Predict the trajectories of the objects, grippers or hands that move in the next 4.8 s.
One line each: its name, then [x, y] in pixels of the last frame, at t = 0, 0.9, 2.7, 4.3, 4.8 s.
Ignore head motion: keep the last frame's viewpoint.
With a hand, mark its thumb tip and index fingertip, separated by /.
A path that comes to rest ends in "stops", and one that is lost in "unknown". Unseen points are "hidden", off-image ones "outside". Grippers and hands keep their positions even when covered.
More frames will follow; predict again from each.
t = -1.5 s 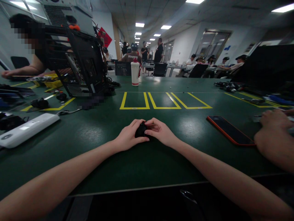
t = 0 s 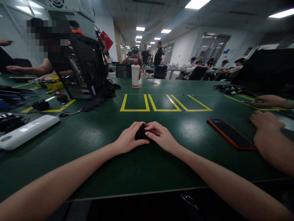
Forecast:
left hand: [149, 142]/[148, 125] [148, 137]/[147, 125] [121, 93]/[116, 84] unknown

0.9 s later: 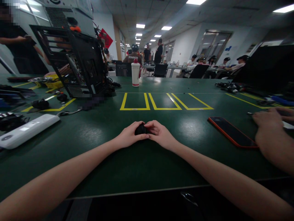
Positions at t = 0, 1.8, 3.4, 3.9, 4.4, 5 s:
left hand: [148, 136]/[146, 124] [121, 91]/[116, 83] unknown

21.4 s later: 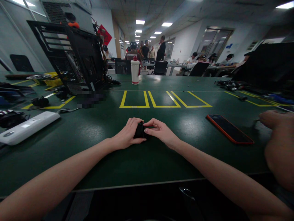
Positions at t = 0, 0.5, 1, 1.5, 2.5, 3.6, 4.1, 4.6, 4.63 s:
right hand: [145, 132]/[145, 127] [146, 137]/[146, 127] [145, 132]/[144, 125] [145, 131]/[145, 126] [145, 135]/[145, 126] [142, 135]/[142, 128] [143, 133]/[143, 130] [143, 139]/[143, 132] [143, 137]/[143, 131]

